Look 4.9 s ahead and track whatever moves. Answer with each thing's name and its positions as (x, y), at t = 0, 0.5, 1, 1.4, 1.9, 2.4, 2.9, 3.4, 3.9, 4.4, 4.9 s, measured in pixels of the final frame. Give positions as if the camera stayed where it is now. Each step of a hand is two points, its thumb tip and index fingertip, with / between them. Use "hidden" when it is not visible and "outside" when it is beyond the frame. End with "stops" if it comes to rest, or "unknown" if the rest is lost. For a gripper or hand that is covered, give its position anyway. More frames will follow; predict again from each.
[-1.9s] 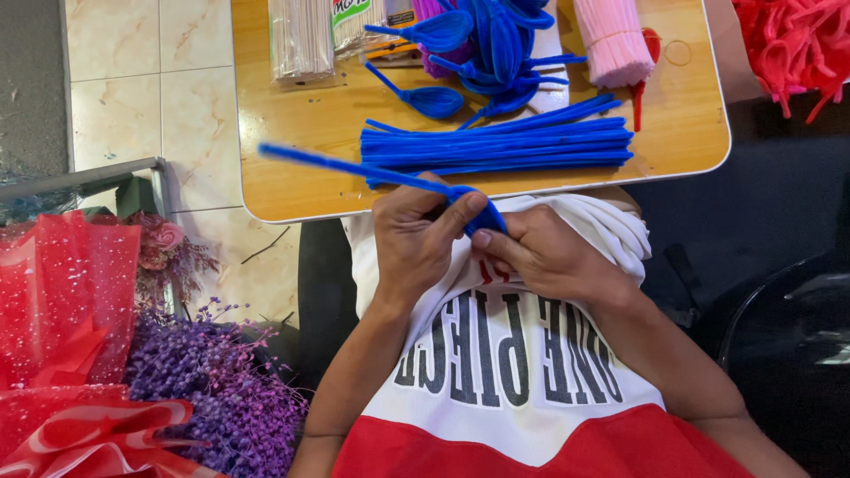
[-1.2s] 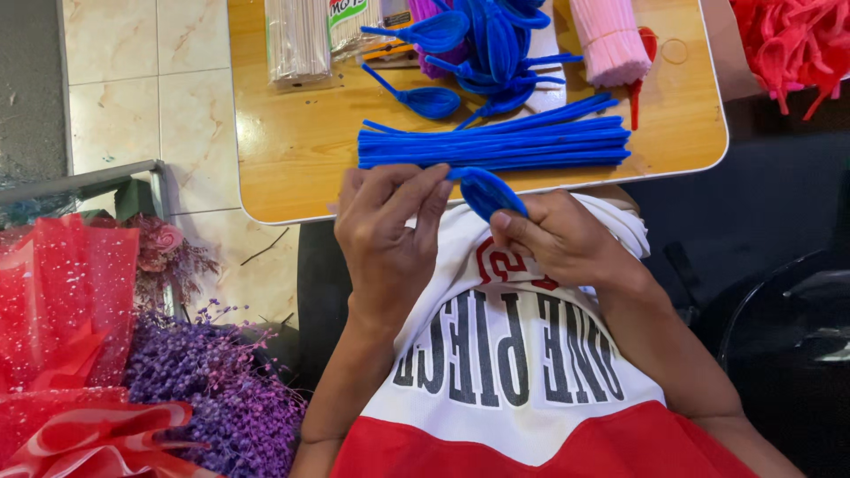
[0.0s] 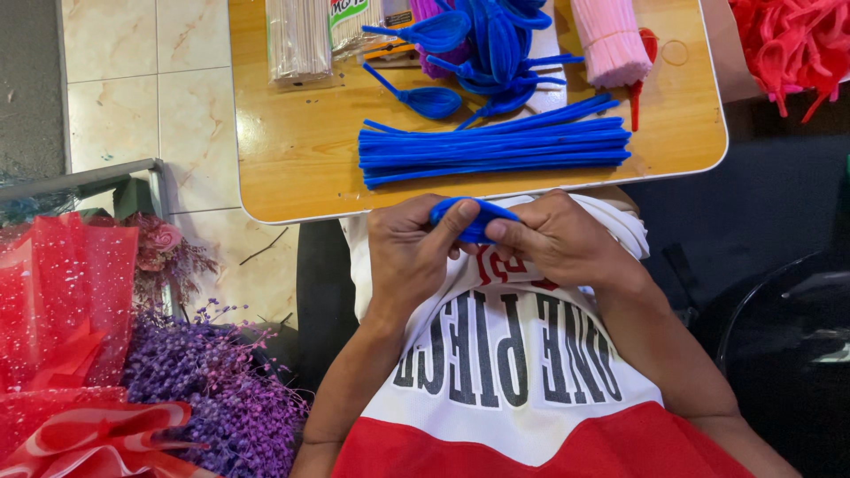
blue pipe-cleaner petal: (474, 219) (471, 226) (488, 242) (470, 234) (467, 237) (462, 234) (457, 236) (463, 236) (454, 224) (497, 262) (483, 227)
left hand: (472, 199)/(471, 223) (468, 216)/(472, 213) (486, 239)/(481, 252) (482, 239)/(475, 255) (485, 235)/(487, 246) (486, 229)/(490, 234) (482, 229)/(489, 239) (481, 228)/(486, 243) (467, 218)/(476, 224) (505, 269)/(514, 273) (490, 223)/(498, 214)
right hand: (488, 224)/(505, 259) (493, 224)/(516, 255) (496, 241)/(517, 262) (491, 243)/(478, 223) (489, 244)/(479, 236) (491, 232)/(484, 232) (485, 229)/(481, 231) (491, 230)/(488, 206) (520, 252)/(526, 262) (493, 204)/(496, 219) (491, 253)/(520, 271)

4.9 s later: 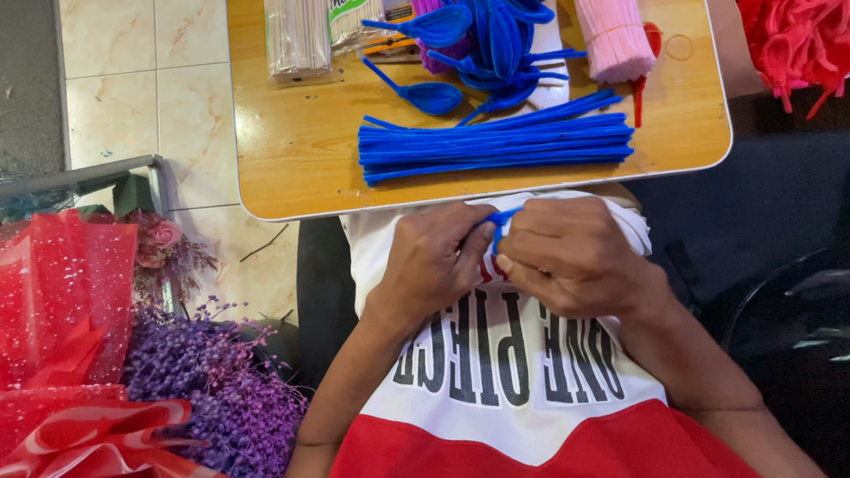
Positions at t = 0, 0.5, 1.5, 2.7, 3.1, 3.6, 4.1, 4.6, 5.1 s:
blue pipe-cleaner petal: (483, 226) (489, 243) (457, 233) (456, 240) (458, 242) (450, 234) (476, 238) (453, 205) (463, 214)
left hand: (491, 222)/(498, 212) (504, 247)/(510, 247) (481, 228)/(492, 225) (473, 237)/(482, 236) (481, 239)/(490, 238) (471, 230)/(480, 234) (485, 240)/(487, 229) (483, 214)/(468, 193) (484, 193)/(476, 208)
right hand: (491, 253)/(521, 271) (503, 207)/(507, 226) (493, 216)/(474, 199) (488, 241)/(491, 239) (481, 226)/(502, 250) (485, 225)/(483, 223) (496, 234)/(512, 255) (471, 241)/(462, 253) (472, 232)/(477, 248)

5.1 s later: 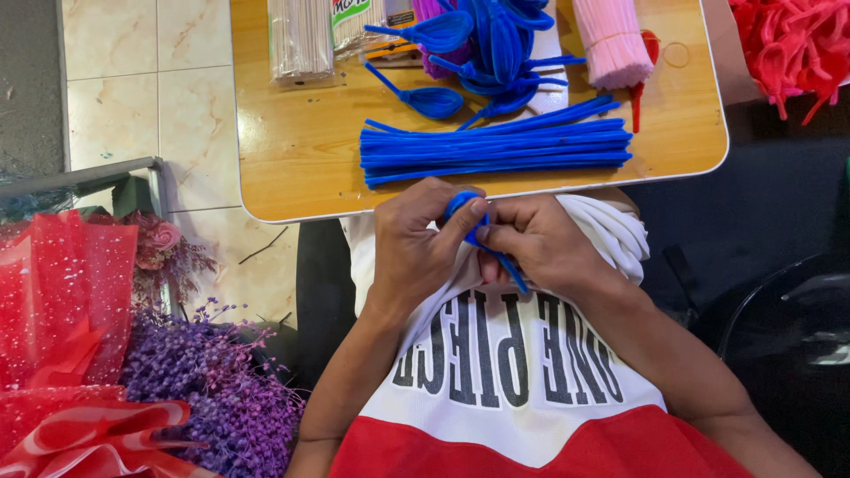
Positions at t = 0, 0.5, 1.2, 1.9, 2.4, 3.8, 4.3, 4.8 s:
blue pipe-cleaner petal: (465, 216) (475, 201) (502, 205) (499, 213) (497, 210) (488, 275) (475, 213) (472, 213)
left hand: (486, 196)/(478, 211) (454, 174)/(467, 174) (487, 227)/(484, 251) (477, 238)/(485, 251) (479, 234)/(487, 248) (520, 246)/(511, 247) (489, 212)/(480, 208) (465, 188)/(466, 221)
right hand: (473, 235)/(478, 251) (476, 227)/(466, 223) (476, 223)/(484, 207) (510, 169)/(517, 234) (481, 217)/(497, 237) (507, 241)/(493, 241) (470, 229)/(474, 254) (475, 220)/(480, 260)

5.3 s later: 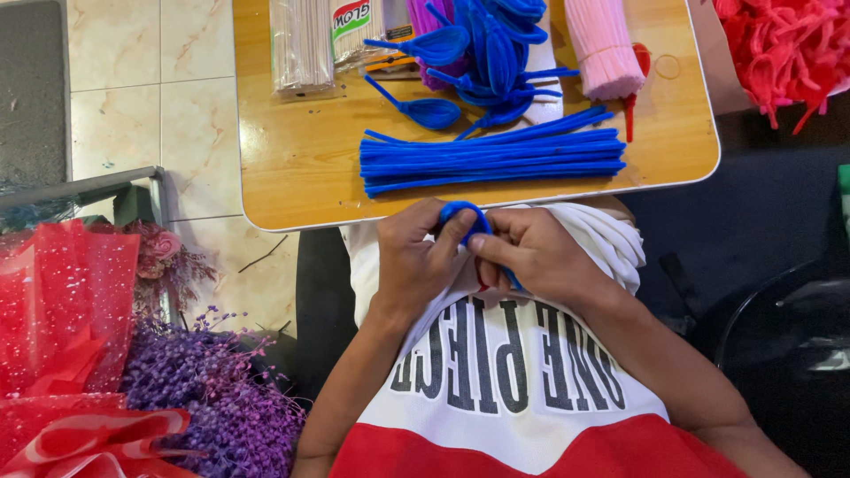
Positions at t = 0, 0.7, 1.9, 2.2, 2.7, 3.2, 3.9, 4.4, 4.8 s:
blue pipe-cleaner petal: (466, 222) (475, 218) (472, 217) (470, 163) (409, 109) stops
blue pipe cleaner: hidden hidden hidden hidden hidden hidden (511, 233) (512, 270) (486, 242)
left hand: (473, 209)/(464, 232) (475, 199)/(467, 213) (469, 189)/(466, 211) (446, 185)/(453, 183) (461, 200)/(463, 201) (463, 199)/(467, 199) (377, 176)/(401, 166) (457, 204)/(458, 190) (482, 211)/(484, 202)
right hand: (468, 241)/(478, 260) (491, 202)/(494, 240) (480, 230)/(493, 252) (488, 173)/(491, 186) (496, 112)/(499, 111) (505, 146)/(504, 150) (564, 273)/(545, 255) (551, 208)/(558, 168) (485, 248)/(486, 228)

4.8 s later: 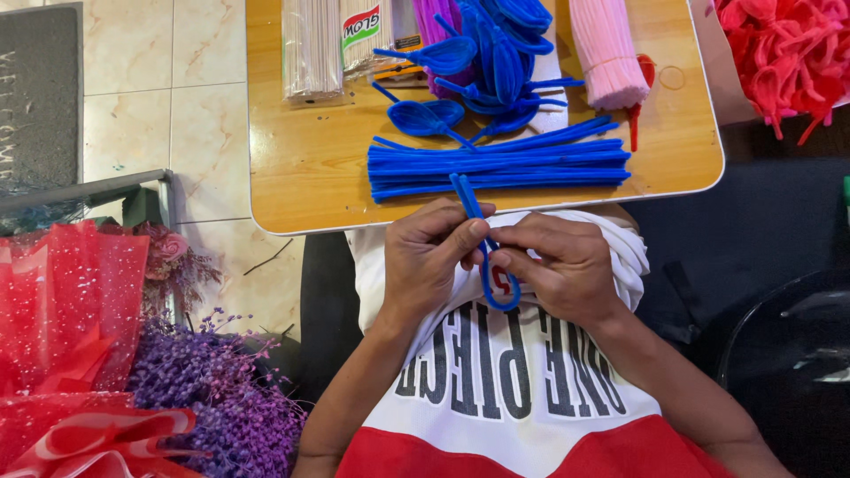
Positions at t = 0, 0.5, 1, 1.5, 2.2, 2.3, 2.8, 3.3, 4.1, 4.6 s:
blue pipe cleaner: (489, 250) (471, 227) (447, 220) (444, 217) (452, 206) (469, 222) (501, 236) (482, 238) (478, 234) (476, 224)
left hand: (485, 219)/(487, 210) (455, 201)/(465, 198) (426, 197)/(437, 197) (427, 195)/(438, 194) (471, 206)/(469, 232) (485, 222)/(475, 245) (505, 250)/(507, 254) (473, 217)/(475, 219) (459, 211)/(472, 199) (471, 209)/(474, 198)
right hand: (488, 255)/(490, 235) (510, 224)/(478, 263) (498, 257)/(482, 270) (499, 260)/(479, 264) (480, 256)/(473, 264) (492, 230)/(478, 231) (505, 211)/(506, 212) (486, 243)/(486, 245) (482, 240)/(476, 258) (483, 240)/(475, 247)

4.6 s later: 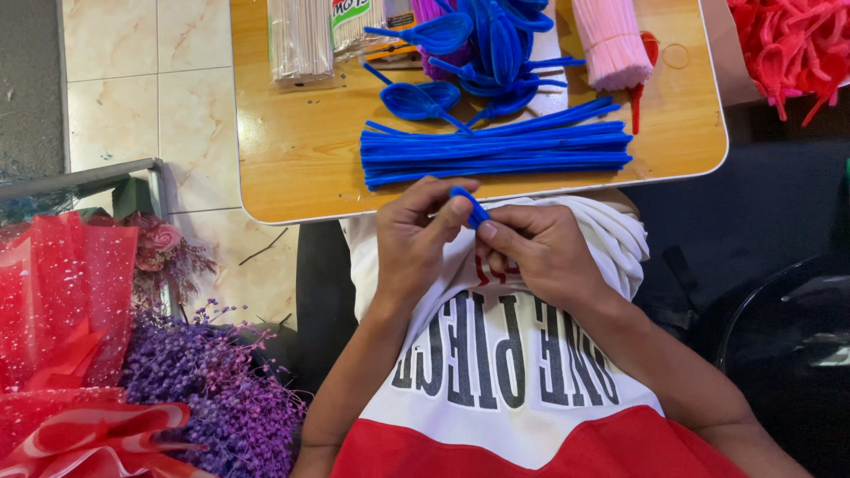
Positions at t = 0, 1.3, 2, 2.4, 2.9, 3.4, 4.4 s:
blue pipe cleaner: (473, 211) (460, 219) (426, 211) (379, 195) (380, 207) (420, 220) (398, 219)
blue pipe cleaner: hidden hidden hidden (464, 189) (517, 213) (478, 227) (445, 212)
left hand: (467, 195)/(471, 184) (460, 188)/(459, 225) (420, 173)/(428, 178) (394, 170)/(403, 168) (393, 169)/(403, 159) (470, 196)/(469, 183) (423, 183)/(435, 186)
right hand: (480, 228)/(472, 235) (465, 238)/(482, 274) (501, 153)/(503, 148) (483, 190)/(474, 192) (566, 214)/(549, 205) (487, 238)/(483, 213) (495, 244)/(478, 258)

